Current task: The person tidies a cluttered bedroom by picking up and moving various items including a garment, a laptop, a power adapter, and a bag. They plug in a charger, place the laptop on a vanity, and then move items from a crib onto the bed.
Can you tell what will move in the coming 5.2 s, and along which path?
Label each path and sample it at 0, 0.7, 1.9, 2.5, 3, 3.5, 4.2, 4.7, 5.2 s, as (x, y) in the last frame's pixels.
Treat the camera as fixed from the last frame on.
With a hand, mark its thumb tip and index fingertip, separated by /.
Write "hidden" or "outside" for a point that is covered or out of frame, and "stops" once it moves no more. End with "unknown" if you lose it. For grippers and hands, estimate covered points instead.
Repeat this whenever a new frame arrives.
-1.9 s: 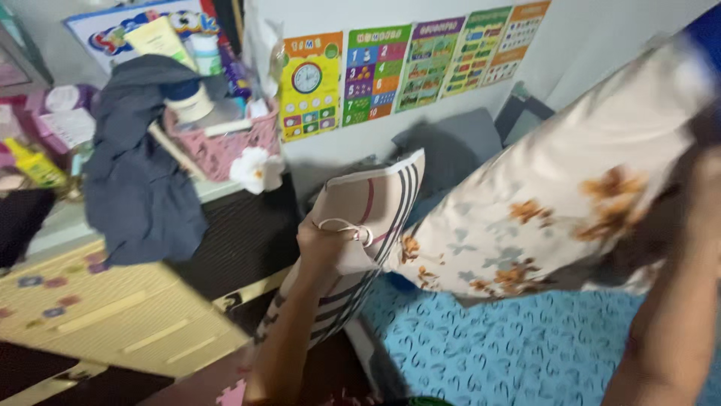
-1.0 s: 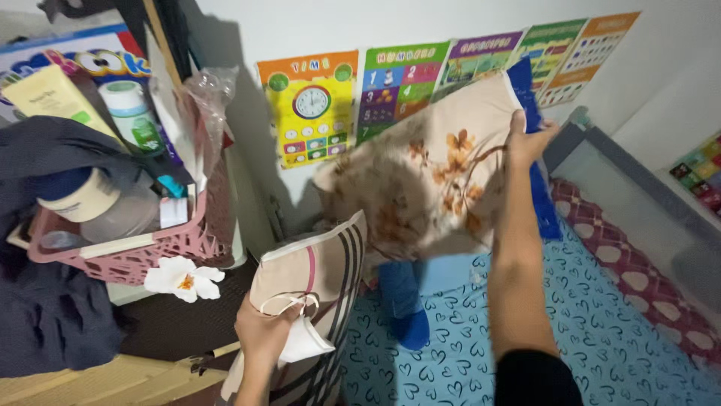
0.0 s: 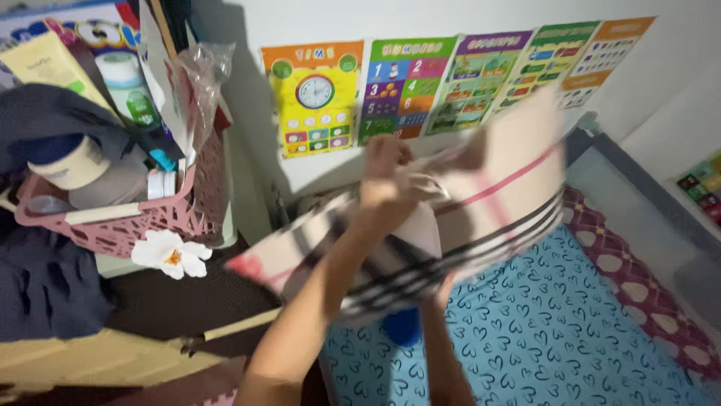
beige plaid pillow: (434, 231) (407, 187) (382, 236) hidden hidden hidden hidden hidden hidden
white face mask: (417, 226) (306, 289) outside outside outside outside outside outside hidden
brown pillow with white zipper: hidden hidden hidden hidden (277, 398) (282, 403) outside outside hidden
left hand: (430, 188)/(410, 171) (296, 251)/(290, 250) outside outside outside outside outside outside unknown
right hand: (458, 267)/(446, 252) (428, 218)/(434, 209) outside/(301, 392) outside outside outside outside outside outside

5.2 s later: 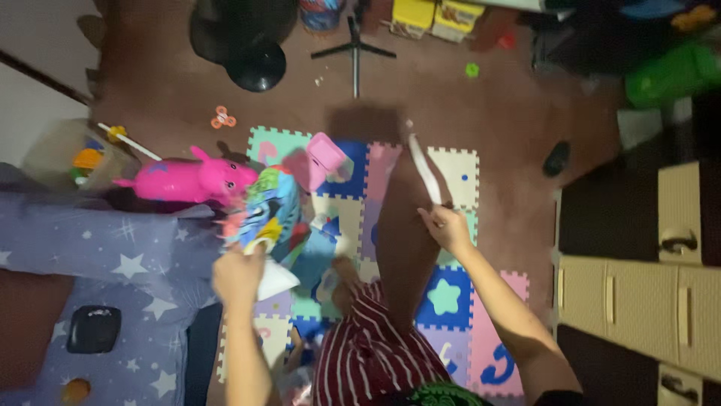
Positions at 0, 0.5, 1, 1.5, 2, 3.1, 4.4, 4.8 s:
white face mask: (276, 279) (83, 318) outside outside outside outside outside outside
brown pillow with white zipper: (408, 220) (269, 155) outside outside outside outside stops
colorful tropical cartoon pillow: (268, 214) (94, 255) outside outside outside outside outside outside
small black case: (95, 328) (95, 328) (95, 328) (95, 328) (95, 328) hidden (139, 297) (135, 293)
left hand: (259, 248)/(242, 257) (33, 321)/(11, 321) outside outside outside outside outside outside
right hand: (421, 213)/(435, 223) (349, 170)/(345, 169) (105, 161)/(110, 169) outside outside (52, 335)/(51, 312) (121, 332)/(121, 314) (118, 329)/(116, 318)

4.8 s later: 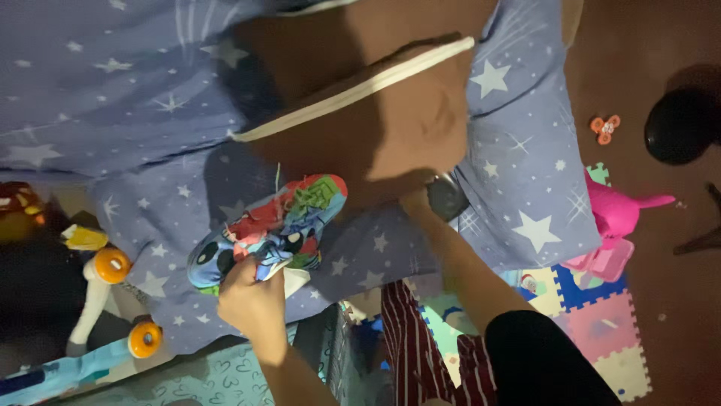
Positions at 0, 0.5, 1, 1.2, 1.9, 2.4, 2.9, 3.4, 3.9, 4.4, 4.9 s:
white face mask: (294, 280) (274, 296) (314, 300) (326, 305) (437, 171) (524, 220) (552, 273) (558, 268) (476, 295) hidden hidden
colorful tropical cartoon pillow: (274, 233) (263, 244) (291, 243) (303, 236) (367, 72) (362, 77) stops
small orange multicolored toy: hidden hidden (358, 249) (415, 233) (631, 101) outside hidden hidden hidden hidden hidden
pink inflatable bouncy animal: (612, 211) (612, 211) (612, 211) (612, 211) (612, 211) (612, 211) (612, 211) (601, 163) (558, 193) stops
green picture book: (457, 269) (457, 269) (457, 269) (457, 269) (457, 269) (457, 269) (457, 269) (457, 269) (457, 269) (438, 250) (420, 252)
small red and white toy: hidden hidden hidden hidden hidden hidden hidden (559, 284) (559, 284) (568, 293) (578, 303)
left hand: (274, 258)/(262, 268) (252, 275)/(235, 279) (284, 280)/(271, 284) (292, 280)/(277, 305) (449, 127)/(456, 74) (529, 175)/(537, 148) (568, 240)/(579, 221) (573, 236)/(586, 223) (492, 271)/(497, 259) (458, 252)/(466, 248) (448, 256)/(447, 254)
right hand: (398, 199)/(402, 185) (353, 242)/(331, 230) (371, 243)/(359, 214) (415, 250)/(413, 210) (611, 105)/(638, 87) (597, 101)/(606, 89) (583, 235)/(637, 234) (567, 205)/(590, 214) (524, 280)/(529, 277) (527, 288)/(529, 275) (509, 263)/(515, 255)

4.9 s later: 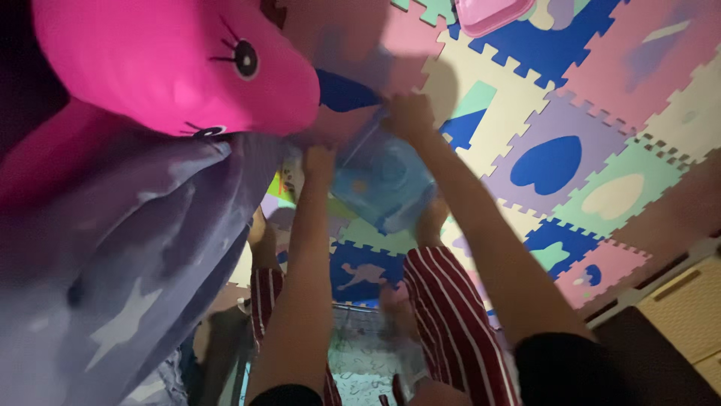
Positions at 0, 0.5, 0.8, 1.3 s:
white face mask: hidden hidden (374, 250) outside
translucent blue plastic tub: (381, 175) (434, 175) (543, 60) hidden
green picture book: (295, 180) (304, 194) (369, 155) outside
small red and white toy: (515, 121) (547, 123) outside hidden
left hand: (327, 158)/(331, 151) (350, 187)/(347, 180) (354, 207)/(346, 175) outside
right hand: (384, 119)/(386, 97) (491, 132)/(473, 123) (676, 76)/(658, 56) unknown

